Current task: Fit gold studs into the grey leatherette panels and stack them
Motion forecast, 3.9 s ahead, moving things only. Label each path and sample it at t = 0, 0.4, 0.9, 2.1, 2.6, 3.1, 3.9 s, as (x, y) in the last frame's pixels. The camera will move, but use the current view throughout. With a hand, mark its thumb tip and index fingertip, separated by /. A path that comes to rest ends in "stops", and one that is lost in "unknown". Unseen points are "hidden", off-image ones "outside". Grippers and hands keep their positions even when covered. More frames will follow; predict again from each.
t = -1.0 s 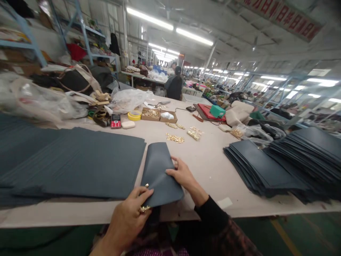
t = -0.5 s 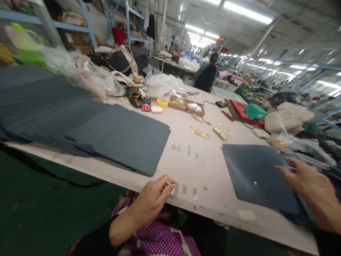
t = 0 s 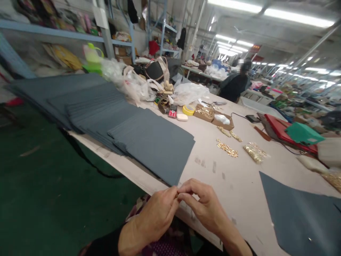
grey leatherette panel: (161, 146) (157, 147) (166, 179) (201, 179) (201, 181) (201, 182) (204, 181)
handful of gold studs: (159, 193) (134, 186) (136, 189) hidden hidden hidden hidden
left hand: (178, 198)/(181, 203) (147, 182)/(148, 177) (150, 182)/(154, 174) (170, 198)/(187, 181) unknown
right hand: (181, 195)/(178, 199) (167, 152)/(164, 152) (174, 170)/(171, 171) unknown

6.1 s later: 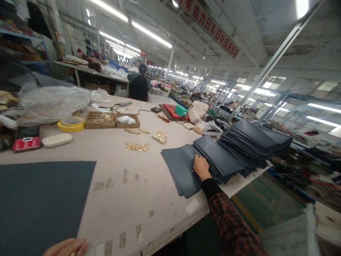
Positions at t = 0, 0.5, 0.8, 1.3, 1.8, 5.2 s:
grey leatherette panel: (184, 169) (192, 169) (184, 169) stops
handful of gold studs: hidden (91, 232) outside outside hidden hidden
right hand: (197, 164)/(196, 157) (198, 165)/(195, 161) (128, 206)/(126, 202) outside outside (141, 152)/(140, 154)

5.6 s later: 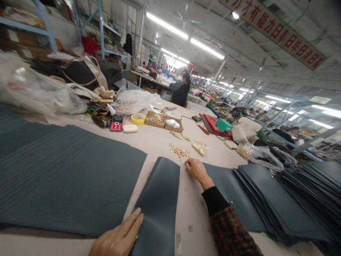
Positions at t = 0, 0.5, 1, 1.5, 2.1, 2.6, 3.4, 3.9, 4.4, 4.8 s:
grey leatherette panel: (159, 206) (159, 209) (164, 206) (167, 206) (167, 207) (159, 198) (239, 202) stops
grey leatherette panel: (77, 185) (77, 185) (77, 185) (77, 185) (77, 185) (77, 185) (77, 185) (77, 185) (89, 207) (93, 231)
handful of gold studs: hidden hidden hidden hidden hidden hidden (150, 246) (96, 254) outside hidden
left hand: (119, 242)/(142, 217) (118, 252)/(142, 218) outside/(143, 221) (127, 255)/(142, 226) (128, 251)/(142, 228) (124, 244)/(144, 222) (155, 251)/outside outside/(109, 250) outside/(53, 250) (87, 255)/(90, 253)
right hand: (188, 164)/(186, 165) (186, 164)/(186, 166) (167, 182)/(168, 184) (143, 213)/(141, 219) (142, 213)/(144, 214) (166, 201)/(172, 183) (209, 213)/(205, 205) (109, 234)/(103, 241) (104, 202)/(99, 207) (108, 230)/(115, 226)

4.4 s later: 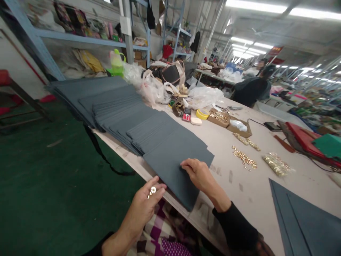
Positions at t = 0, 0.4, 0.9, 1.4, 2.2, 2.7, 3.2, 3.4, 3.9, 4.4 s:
grey leatherette panel: (178, 165) (185, 180) (184, 180) (186, 181) (216, 192) (221, 195) (218, 191) (217, 190) (214, 188) (215, 186)
left hand: (164, 186)/(162, 177) (184, 190)/(179, 192) (183, 185)/(173, 198) (182, 188)/(180, 191) (183, 204)/(198, 190) (188, 210)/(202, 192) (191, 210)/(200, 201) stops
right hand: (184, 167)/(181, 168) (190, 185)/(191, 186) (188, 178)/(188, 180) (185, 179)/(190, 178) (254, 169)/(250, 168) (248, 166)/(245, 168) (203, 190)/(201, 193) (203, 189)/(200, 192) (202, 189)/(201, 193) (201, 189)/(203, 190)

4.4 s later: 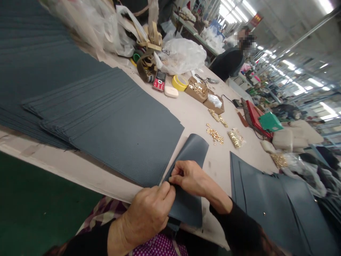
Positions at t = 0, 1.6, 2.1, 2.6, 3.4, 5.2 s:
grey leatherette panel: (189, 178) (249, 194) (259, 199) stops
grey leatherette panel: (132, 137) (132, 137) (132, 137) (132, 137) (132, 137) (202, 187)
handful of gold studs: hidden hidden (191, 197) (176, 198) (139, 179) hidden
right hand: (172, 179)/(175, 181) (278, 210)/(280, 198) (263, 199)/(259, 189) (186, 209)/(179, 202) (143, 181)/(137, 177) (198, 162)/(198, 168)

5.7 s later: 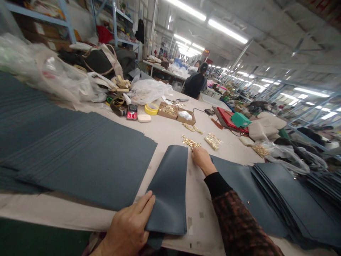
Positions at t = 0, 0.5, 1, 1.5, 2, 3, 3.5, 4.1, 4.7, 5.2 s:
grey leatherette panel: (169, 191) (167, 192) (164, 192) (161, 192) (171, 189) (226, 193) stops
grey leatherette panel: (101, 162) (101, 162) (101, 162) (101, 162) (101, 162) (101, 162) (101, 162) (119, 198) (124, 197) (164, 186)
handful of gold studs: hidden hidden hidden hidden hidden (151, 222) (83, 236) (72, 244) hidden hidden
left hand: (135, 227)/(153, 199) (140, 230)/(154, 202) (141, 229)/(153, 212) (142, 227)/(153, 214) (139, 218)/(155, 205) (149, 228)/(157, 230) (95, 227)/(104, 214) (94, 223)/(106, 206) (107, 210)/(114, 207) (130, 224)/(148, 191)
right hand: (194, 153)/(192, 154) (177, 169)/(176, 169) (155, 197)/(151, 202) (153, 196)/(153, 197) (178, 187)/(185, 171) (156, 224)/(150, 217) (115, 195)/(112, 198) (126, 195)/(124, 197) (118, 196)/(121, 196) (155, 178)/(156, 183)

